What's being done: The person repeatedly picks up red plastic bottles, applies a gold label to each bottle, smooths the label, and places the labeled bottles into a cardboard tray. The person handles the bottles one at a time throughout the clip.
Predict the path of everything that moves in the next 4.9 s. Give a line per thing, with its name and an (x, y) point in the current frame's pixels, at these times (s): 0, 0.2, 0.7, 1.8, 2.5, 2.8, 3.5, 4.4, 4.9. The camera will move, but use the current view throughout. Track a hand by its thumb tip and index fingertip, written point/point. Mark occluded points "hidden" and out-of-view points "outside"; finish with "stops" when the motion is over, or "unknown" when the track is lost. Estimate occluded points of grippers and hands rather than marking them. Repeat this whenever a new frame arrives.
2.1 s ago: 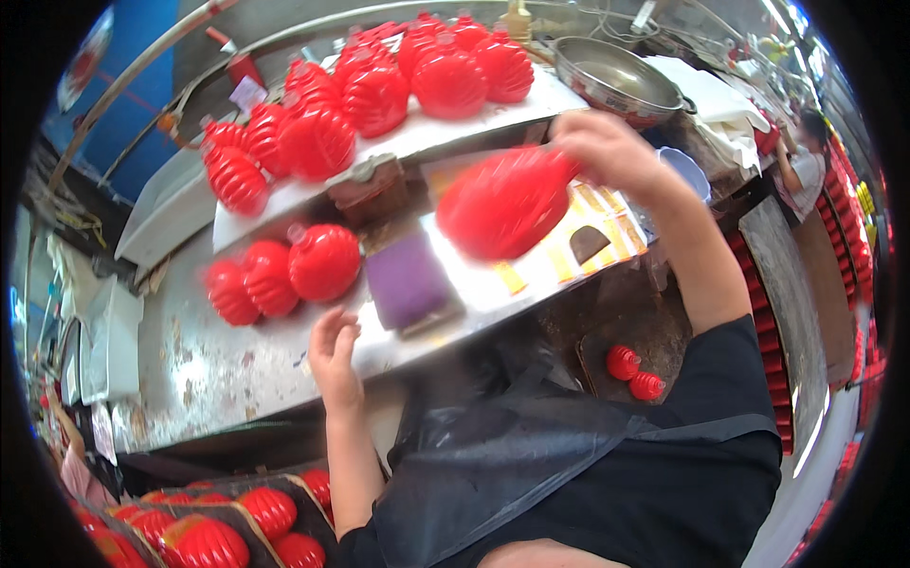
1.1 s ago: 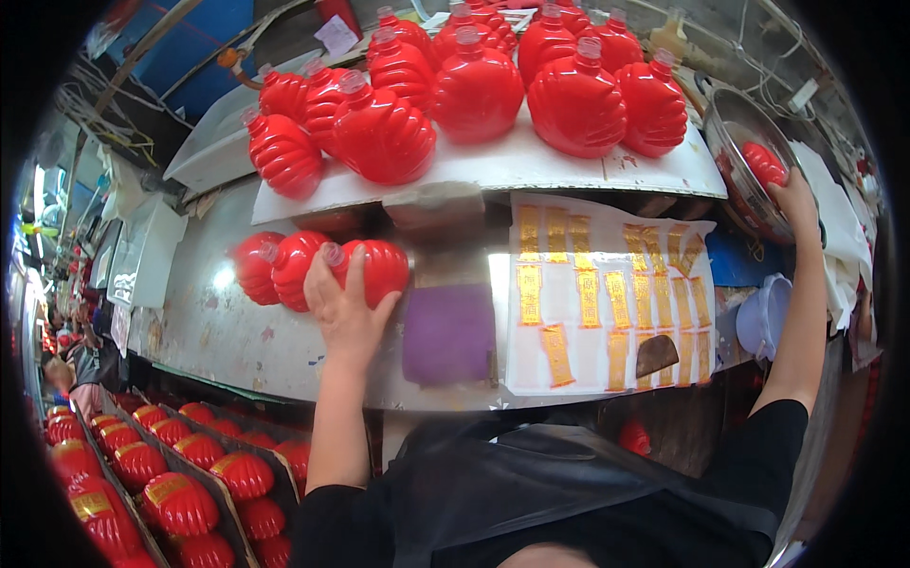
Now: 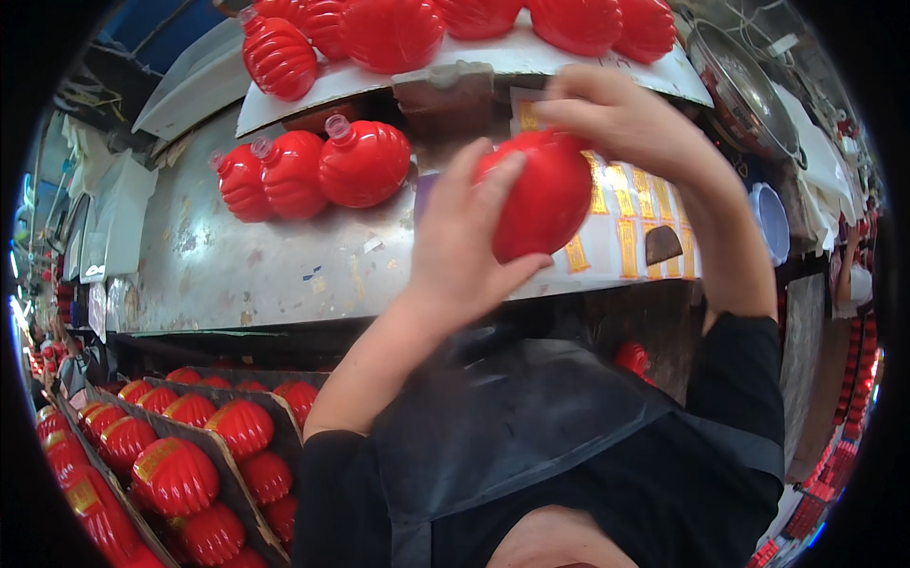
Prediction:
red ribbed plastic bottle: (537, 195) (474, 180) (453, 155) (458, 163) stops
gold label with red characters: (627, 247) (627, 247) (627, 247) (625, 254) (469, 149) (467, 160) stops
dark brown scraper: (663, 244) (661, 245) (658, 245) hidden hidden hidden (523, 177) (541, 214) (523, 224)
left hand: (529, 250)/(507, 154) (489, 196)/(436, 131) (450, 162)/(398, 121) (445, 162)/(408, 125) (464, 127)/(436, 106) (462, 146)/(419, 107) (455, 176)/(417, 126) (419, 164)/(422, 125) (427, 167)/(422, 126)
right hand: (548, 102)/(556, 111) (556, 129)/(548, 111) (665, 251)/(667, 221) (626, 267)/(625, 266) (489, 206)/(466, 172) (493, 220)/(474, 185) (483, 141)/(465, 98) (495, 166)/(486, 111) (476, 178)/(486, 110)

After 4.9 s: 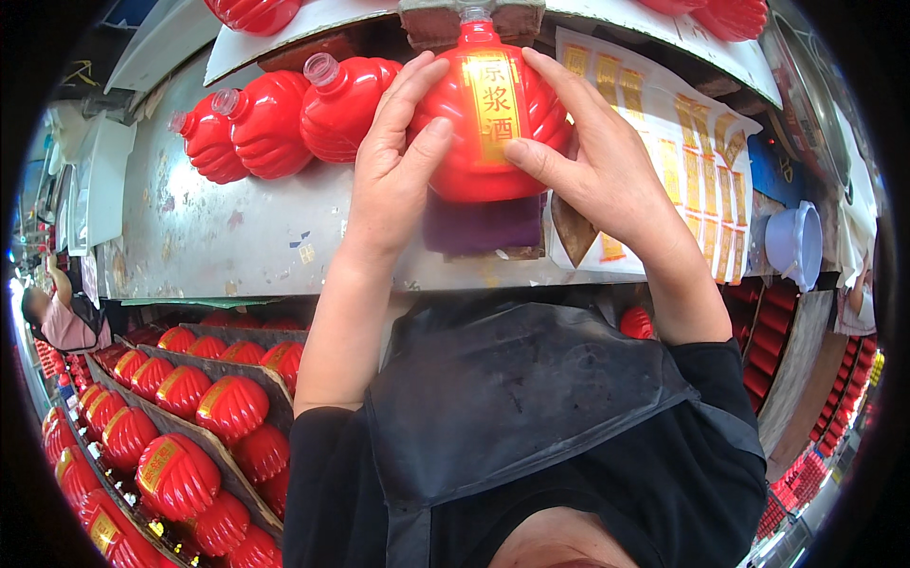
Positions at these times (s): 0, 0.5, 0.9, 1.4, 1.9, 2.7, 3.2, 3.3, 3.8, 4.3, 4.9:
dark brown scraper: (573, 227) (590, 219) (593, 209) (606, 182) (585, 184) (605, 149) (505, 94) (488, 158) (529, 207) (560, 250) (582, 230)
left hand: (445, 124)/(441, 66) (472, 135)/(442, 69) (487, 144)/(438, 69) (486, 128)/(419, 44) (497, 134)/(472, 51) (500, 138)/(473, 51) (473, 111)/(438, 47) (447, 97)/(433, 46) (456, 108)/(421, 57) (490, 143)/(432, 82) (505, 154)/(437, 80)
right hand: (512, 145)/(531, 54) (529, 129)/(533, 54) (538, 118)/(533, 58) (544, 100)/(534, 35) (521, 118)/(505, 50) (553, 58)/(532, 29) (528, 97)/(510, 79) (531, 178)/(516, 169) (554, 227)/(548, 229) (558, 194)/(513, 152) (567, 165)/(544, 105)

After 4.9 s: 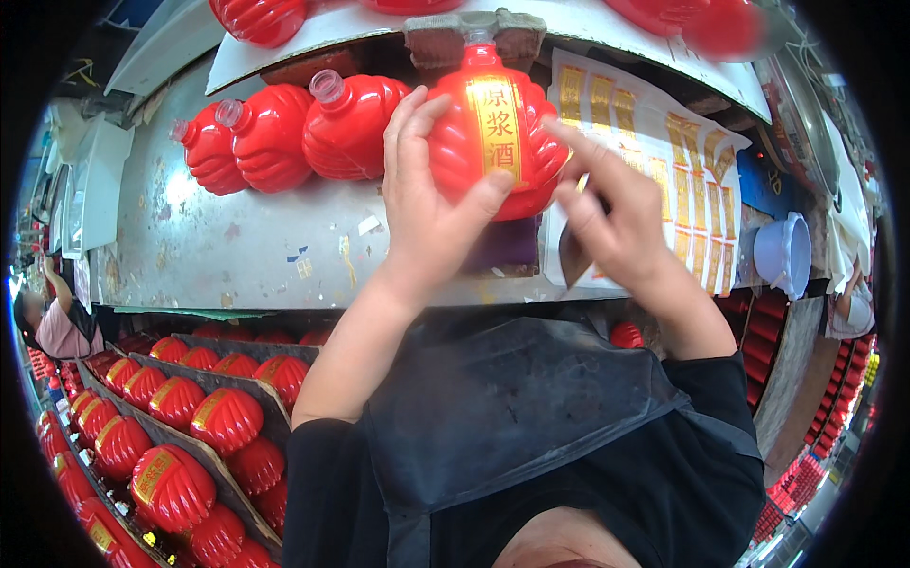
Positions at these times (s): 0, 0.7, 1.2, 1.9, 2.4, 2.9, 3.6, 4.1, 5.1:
red ribbed plastic bottle: (492, 139) (489, 140) (489, 140) (490, 140) (489, 143) (497, 151) (512, 178) (498, 167) (465, 215)
gold label with red characters: (498, 131) (497, 124) (497, 130) (499, 130) (499, 136) (506, 151) (511, 201) (497, 182) (494, 227)
dark brown scraper: (576, 248) (476, 191) (549, 170) (551, 157) (493, 49) (493, 47) (518, 105) (544, 137) (551, 137)
left hand: (503, 175)/(439, 101) (449, 157)/(432, 93) (457, 159)/(438, 100) (478, 167)/(435, 100) (488, 165)/(426, 83) (511, 139)/(457, 46) (525, 159)/(493, 69) (484, 74)/(483, 58) (456, 131)/(441, 98)
right hand: (563, 186)/(542, 128) (519, 211)/(508, 203) (560, 175)/(559, 142) (565, 161)/(571, 122) (498, 43)/(477, 13) (493, 35)/(475, 9) (547, 106)/(535, 58) (556, 161)/(549, 127) (552, 158)/(547, 106)

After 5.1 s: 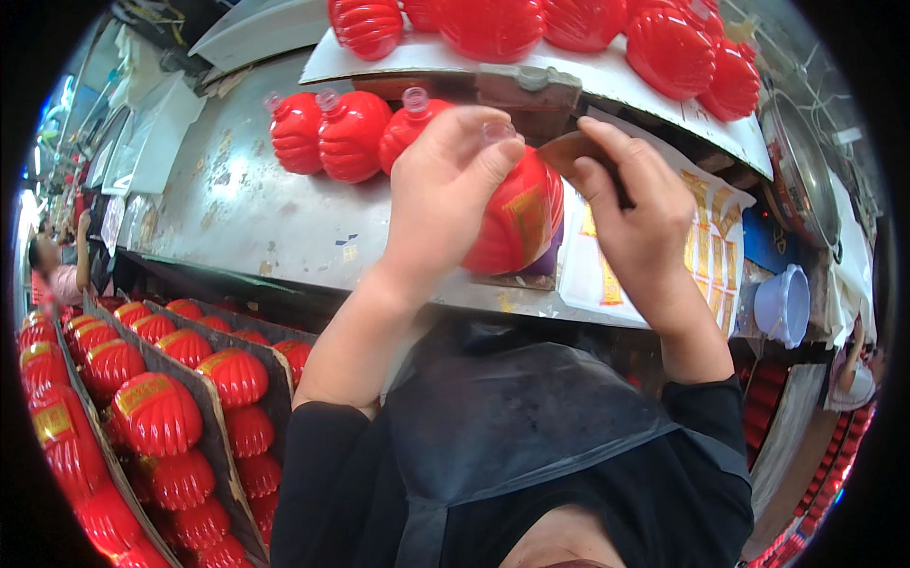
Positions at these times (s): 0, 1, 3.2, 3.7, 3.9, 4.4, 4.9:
red ribbed plastic bottle: (508, 209) (239, 204) hidden hidden hidden hidden hidden
red ribbed plastic bottle: (409, 135) (411, 153) hidden (831, 168) (816, 154) (566, 185) (530, 162)
gold label with red characters: (528, 222) (244, 192) hidden hidden hidden hidden hidden
dark brown scraper: (576, 156) hidden hidden hidden hidden (637, 213) (654, 232)
left hand: (511, 145)/(503, 122) (208, 182)/(203, 183) unknown
right hand: (576, 174)/(574, 132) (412, 108)/(434, 93) unknown

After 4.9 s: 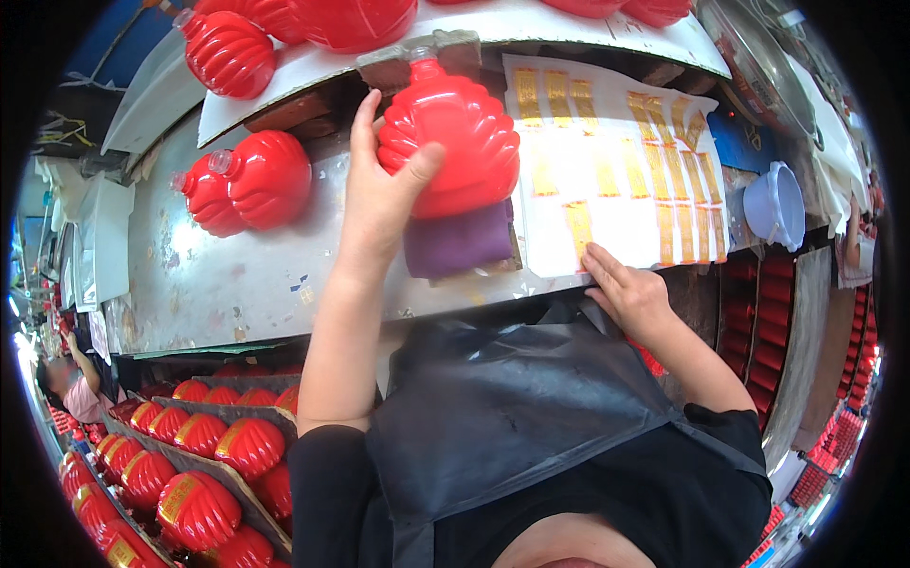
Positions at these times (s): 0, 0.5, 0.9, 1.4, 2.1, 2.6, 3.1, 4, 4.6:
gold label with red characters: (580, 234) (555, 139) (450, 133) (452, 144) (455, 139) stops
dark brown scraper: (612, 181) (637, 198) hidden hidden (543, 185) (542, 200) (547, 216) stops
left hand: (444, 143)/(378, 97) (451, 162)/(387, 106) (442, 112)/(391, 73) (444, 124)/(402, 74) (453, 150)/(424, 78) (456, 163)/(431, 87) (446, 185)/(408, 97) (451, 179)/(405, 97) (431, 174)/(403, 101)
right hand: (598, 290)/(594, 265) (580, 132)/(572, 139) (498, 180)/(462, 156) (482, 193)/(480, 155) (481, 126)/(458, 78) (479, 149)/(455, 78) (490, 167)/(471, 78) (478, 169)/(467, 81) (482, 168)/(470, 80)

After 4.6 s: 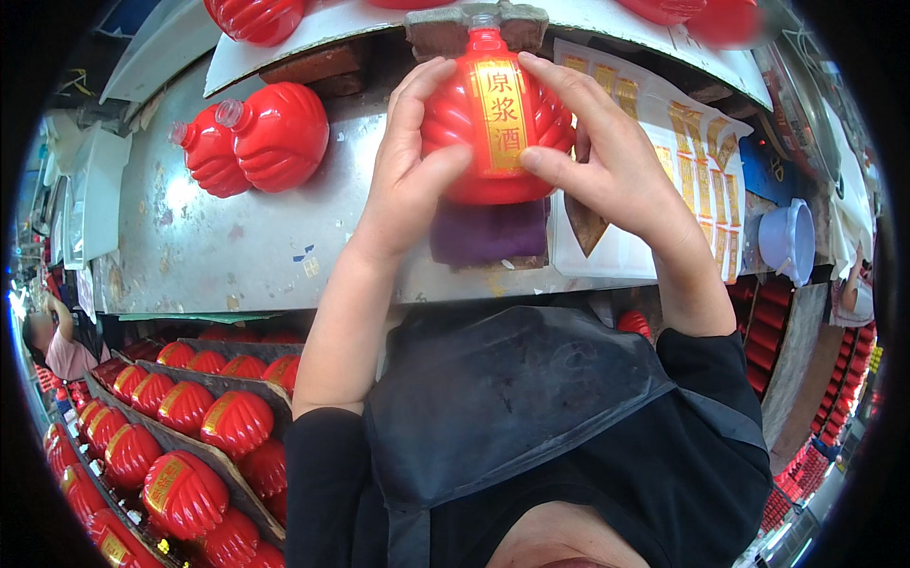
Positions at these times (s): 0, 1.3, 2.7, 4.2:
dark brown scraper: (586, 220) (589, 226) (576, 230) (492, 237)
left hand: (473, 154)/(449, 69) (475, 172)/(434, 82) (502, 160)/(436, 84) (462, 120)/(439, 63)
right hand: (530, 156)/(529, 60) (531, 165)/(536, 65) (521, 167)/(538, 67) (536, 235)/(525, 236)

